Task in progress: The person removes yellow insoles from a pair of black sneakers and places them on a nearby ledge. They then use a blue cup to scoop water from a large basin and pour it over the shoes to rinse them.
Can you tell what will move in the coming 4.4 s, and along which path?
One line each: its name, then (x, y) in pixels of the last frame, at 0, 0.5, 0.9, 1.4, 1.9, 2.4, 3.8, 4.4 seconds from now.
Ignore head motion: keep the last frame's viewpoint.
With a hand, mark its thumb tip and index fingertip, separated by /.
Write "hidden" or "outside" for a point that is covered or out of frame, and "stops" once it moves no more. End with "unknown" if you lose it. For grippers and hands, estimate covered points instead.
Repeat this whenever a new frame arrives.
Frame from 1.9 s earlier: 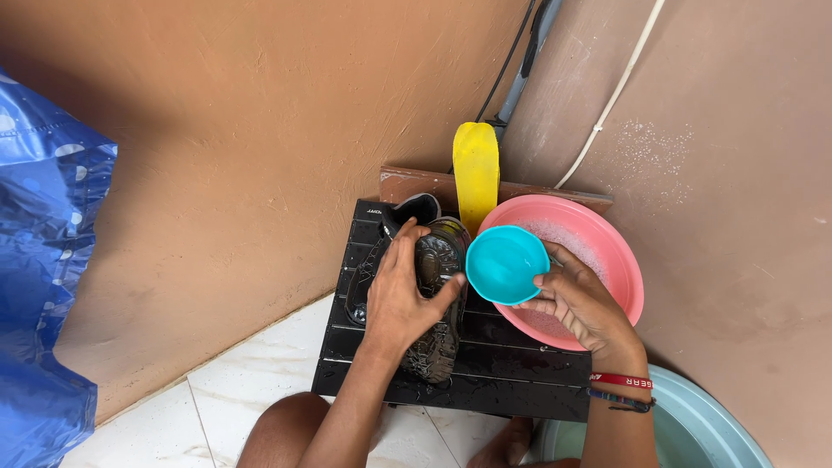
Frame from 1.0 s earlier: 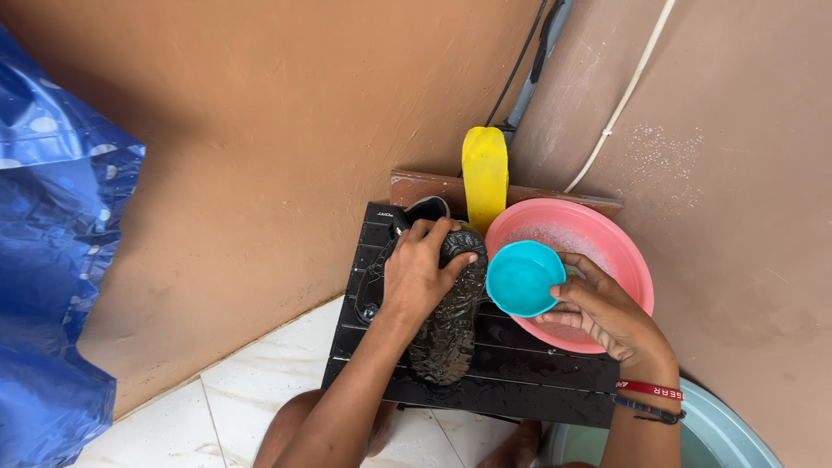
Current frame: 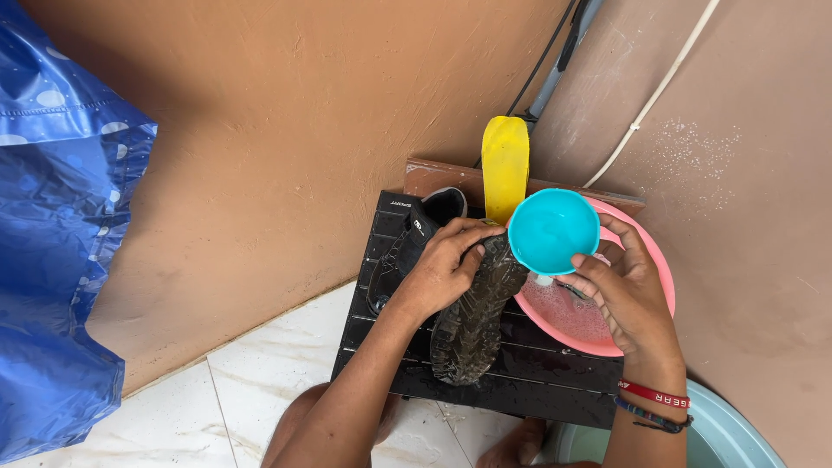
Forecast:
blue plastic cup: (554, 231) (530, 240) (514, 254) (500, 279) (503, 300) (534, 295) outside outside
black sneaker: (474, 309) (470, 313) (467, 314) (461, 318) (457, 314) (459, 310) hidden (486, 321)
left hand: (480, 246)/(505, 224) (478, 245)/(498, 227) (472, 247)/(494, 228) (468, 244)/(492, 223) (469, 245)/(487, 223) (496, 270)/(469, 231) unknown
right hand: (574, 259)/(593, 216) (554, 273)/(576, 219) (538, 284)/(554, 223) (527, 316)/(535, 244) (531, 341)/(528, 264) (563, 330)/(564, 259) outside outside

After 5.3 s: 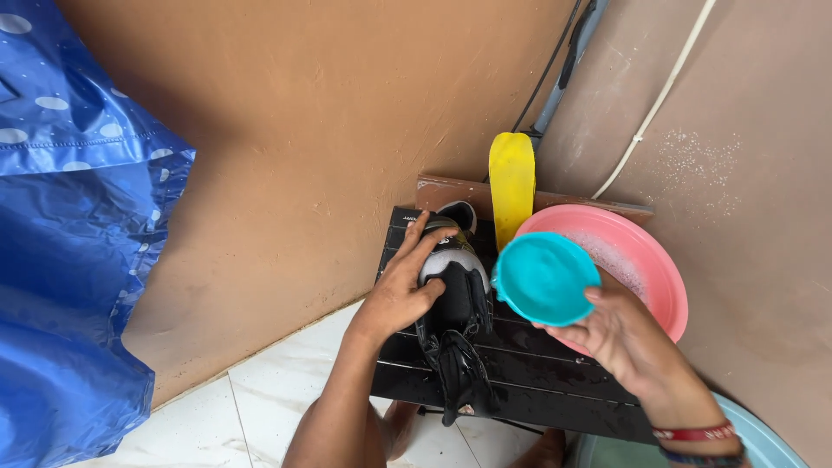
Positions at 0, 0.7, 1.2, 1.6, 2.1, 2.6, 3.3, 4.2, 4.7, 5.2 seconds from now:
blue plastic cup: (546, 278) (520, 221) (520, 237) (531, 248) (524, 266) (541, 272) (551, 270) stops
black sneaker: (455, 312) (458, 311) (455, 310) (469, 299) (458, 300) (471, 311) (483, 337) (475, 352) stops
left hand: (434, 286)/(459, 233) (453, 269)/(461, 222) (442, 262)/(458, 230) (436, 249)/(447, 216) (415, 249)/(418, 219) (445, 265)/(458, 231) (474, 276)/(490, 249) (471, 311)/(463, 292) (472, 441)/(469, 433) (471, 306)/(475, 326)
right hand: (588, 294)/(559, 275) (551, 233)/(547, 219) (551, 248)/(548, 228) (556, 264)/(562, 242) (549, 276)/(550, 256) (569, 283)/(561, 260) (582, 279)/(570, 258) (585, 284)/(569, 263) (578, 285)/(568, 254) (581, 284)/(565, 262)

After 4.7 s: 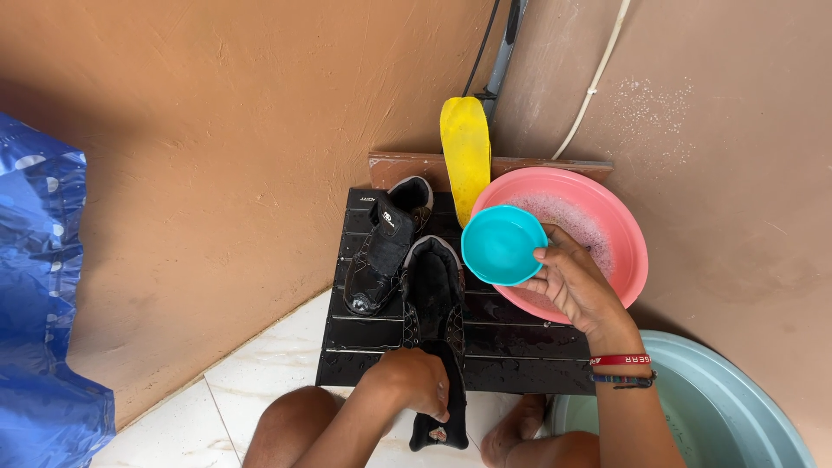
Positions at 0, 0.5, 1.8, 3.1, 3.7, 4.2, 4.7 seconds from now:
blue plastic cup: (503, 246) (505, 243) (501, 258) (492, 274) (489, 290) (499, 269) (513, 242)
black sneaker: (434, 325) (435, 330) (432, 319) (431, 327) (434, 314) (422, 278) (419, 271)
left hand: (444, 418)/(441, 410) (429, 285)/(438, 304) (456, 424)/(460, 395) (420, 296)/(423, 278) (469, 400)/(410, 351) (414, 343)/(387, 279) (425, 295)/(397, 255)
right hand: (533, 251)/(524, 219) (537, 249)/(522, 228) (530, 262)/(519, 228) (523, 277)/(514, 243) (518, 290)/(506, 257) (532, 273)/(516, 237) (550, 251)/(530, 223)

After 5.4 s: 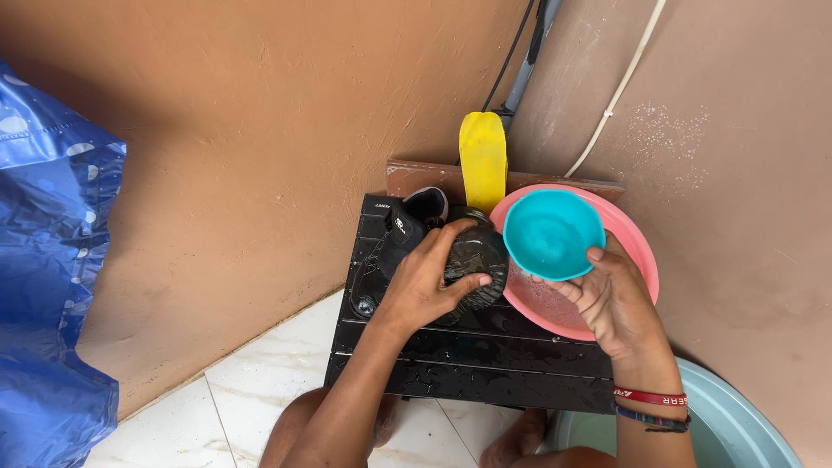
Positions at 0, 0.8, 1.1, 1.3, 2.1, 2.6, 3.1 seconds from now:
blue plastic cup: (554, 234) (538, 215) (530, 213) (530, 217) (503, 258) (512, 258) (532, 247)
black sneaker: (472, 266) (472, 314) (471, 314) (467, 312) (443, 300) (440, 308) (450, 277)
left hand: (487, 277)/(476, 218) (490, 262)/(465, 230) (487, 262)/(465, 230) (483, 257)/(460, 228) (441, 233)/(423, 216) (433, 246)/(421, 228) (434, 297)/(443, 264)
right hand: (592, 249)/(576, 229) (559, 240)/(582, 213) (546, 238)/(578, 210) (547, 242)/(577, 212) (529, 280)/(543, 236) (541, 278)/(547, 235) (563, 265)/(569, 231)

